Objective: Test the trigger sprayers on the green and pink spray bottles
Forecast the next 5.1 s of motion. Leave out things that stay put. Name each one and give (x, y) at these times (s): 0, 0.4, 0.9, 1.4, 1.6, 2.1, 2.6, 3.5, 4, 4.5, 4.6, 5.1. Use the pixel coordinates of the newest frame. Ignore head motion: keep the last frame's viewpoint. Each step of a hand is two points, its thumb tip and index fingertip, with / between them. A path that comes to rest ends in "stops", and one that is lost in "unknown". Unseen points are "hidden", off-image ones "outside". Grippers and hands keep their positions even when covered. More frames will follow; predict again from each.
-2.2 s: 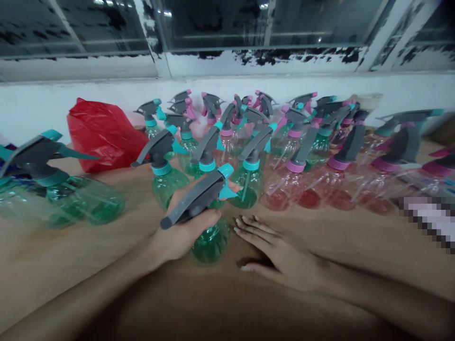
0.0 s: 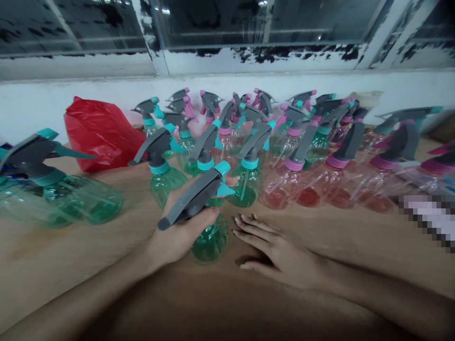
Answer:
green spray bottle with grey and teal trigger: (204, 217) (204, 217) (204, 217) (204, 217) (203, 218) (204, 223) (166, 244) (129, 194) (132, 185) (119, 187) (119, 182) (119, 182)
green spray bottle with grey and teal trigger: (163, 175) (163, 175) (163, 175) (163, 175) (163, 175) (163, 175) (163, 175) (166, 184) (169, 182) (160, 198) (157, 205) (156, 266)
left hand: (217, 207)/(217, 216) (215, 205)/(211, 218) (220, 201)/(219, 203) (223, 201)/(215, 207) (225, 206)/(224, 200) (223, 237)/(219, 210) (168, 277)/(158, 232) (130, 214)/(108, 190) (130, 202)/(105, 186) (122, 224)/(88, 196) (125, 237)/(99, 205) (181, 246)/(183, 214)
right hand: (246, 270)/(233, 231) (246, 270)/(233, 231) (245, 269)/(233, 233) (245, 271)/(233, 233) (246, 270)/(234, 232) (246, 269)/(233, 233) (231, 238)/(230, 228) (154, 200)/(177, 168) (157, 202)/(177, 179) (149, 221)/(168, 189) (150, 230)/(163, 194) (150, 309)/(170, 237)

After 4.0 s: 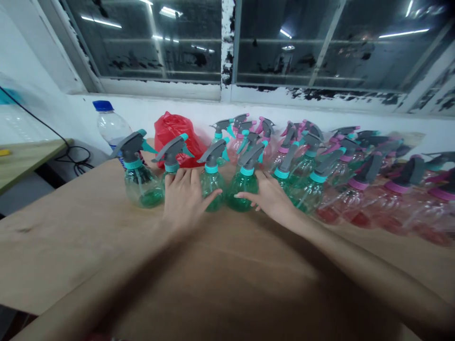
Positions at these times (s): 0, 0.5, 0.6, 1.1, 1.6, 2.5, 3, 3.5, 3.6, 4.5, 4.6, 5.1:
green spray bottle with grey and teal trigger: (245, 179) (245, 189) (245, 194) (272, 233) (316, 227) (317, 223) (316, 222) (310, 217) stops
left hand: (222, 189)/(202, 174) (221, 203)/(203, 178) (229, 212)/(214, 185) (299, 219)/(287, 200) (338, 209)/(339, 194) (323, 208)/(332, 212) (322, 208)/(332, 199) (321, 204)/(329, 194) (321, 204)/(331, 194) (316, 203)/(327, 202) (317, 205)/(329, 205) (320, 203)/(325, 196)
right hand: (236, 193)/(247, 178) (237, 206)/(246, 184) (239, 213)/(245, 187) (260, 268)/(263, 219) (308, 260)/(305, 214) (310, 264)/(296, 234) stops

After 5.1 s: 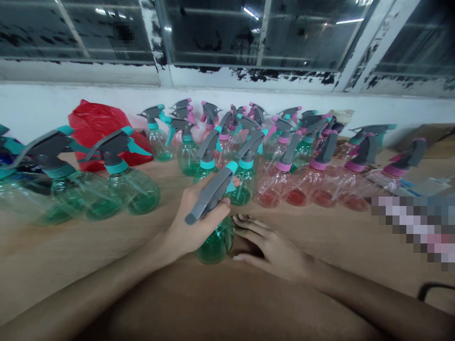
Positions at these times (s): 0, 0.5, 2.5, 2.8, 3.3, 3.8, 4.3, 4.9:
left hand: (226, 200)/(235, 191) (226, 202)/(239, 187) (226, 206)/(240, 195) (226, 203)/(227, 202) (226, 206)/(231, 198) (228, 208)/(244, 202) (234, 208)/(244, 195) (230, 207)/(235, 212)

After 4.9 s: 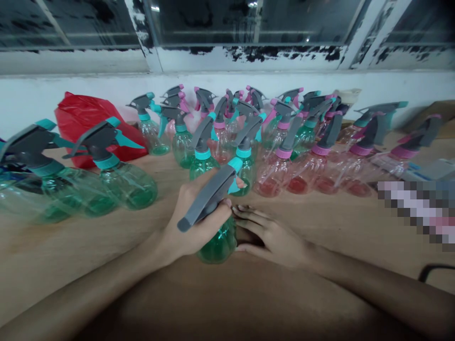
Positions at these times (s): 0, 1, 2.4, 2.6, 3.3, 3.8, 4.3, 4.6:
green spray bottle with grey and teal trigger: (213, 216) (216, 216) (166, 175) (165, 173) (163, 169) stops
green spray bottle with grey and teal trigger: (203, 163) (203, 163) (203, 169) (203, 167) (200, 191) (220, 246) (214, 215) (210, 212)
left hand: (226, 199)/(232, 204) (245, 206)/(236, 176) (169, 168)/(166, 164) (170, 166)/(166, 166) (155, 203)/(149, 179) (249, 223)/(241, 204) (225, 196)/(238, 185) (222, 196)/(234, 193)
right hand: (239, 252)/(231, 220) (237, 275)/(230, 215) (195, 176)/(211, 153) (191, 176)/(212, 159) (193, 203)/(212, 181) (206, 269)/(223, 224) (244, 258)/(237, 213) (247, 240)/(239, 214)

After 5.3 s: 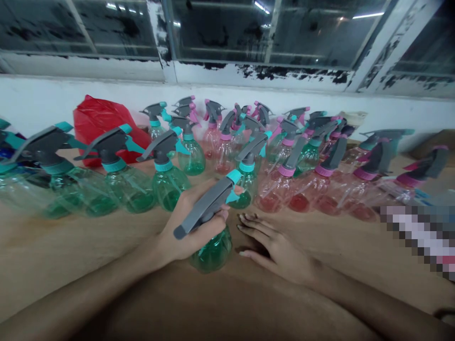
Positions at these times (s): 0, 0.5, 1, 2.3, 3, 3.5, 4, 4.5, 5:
left hand: (223, 213)/(231, 209) (221, 216)/(239, 202) (221, 212)/(224, 210) (221, 211)/(227, 210) (224, 209)/(237, 194) (223, 210)/(229, 203) (223, 210)/(234, 204) (226, 210)/(237, 195) (224, 210)/(232, 203)

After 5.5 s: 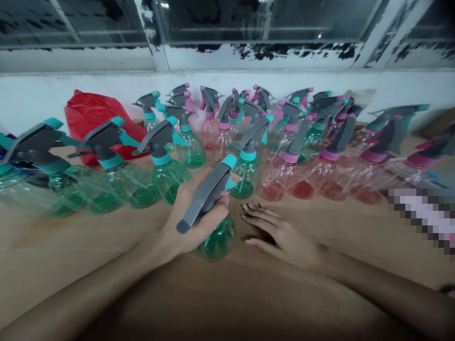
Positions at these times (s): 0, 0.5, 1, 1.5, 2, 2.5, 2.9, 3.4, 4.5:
green spray bottle with grey and teal trigger: (212, 213) (213, 208) (209, 195) (209, 173) (205, 168) stops
green spray bottle with grey and teal trigger: (246, 165) (246, 165) (246, 165) (246, 165) (246, 165) (245, 164) (245, 172) (248, 206) hidden
left hand: (226, 201)/(236, 191) (237, 195)/(229, 174) (186, 253)/(181, 209) (180, 279)/(193, 263) (204, 248)/(213, 238) (233, 234)/(239, 227) (225, 211)/(229, 209) (224, 201)/(222, 195) unknown
right hand: (250, 244)/(241, 216) (226, 260)/(233, 207) (203, 215)/(220, 192) (197, 188)/(221, 167) (233, 183)/(242, 170) (235, 173)/(258, 150) (237, 185)/(253, 166) (236, 229)/(253, 194) (265, 262)/(258, 220)

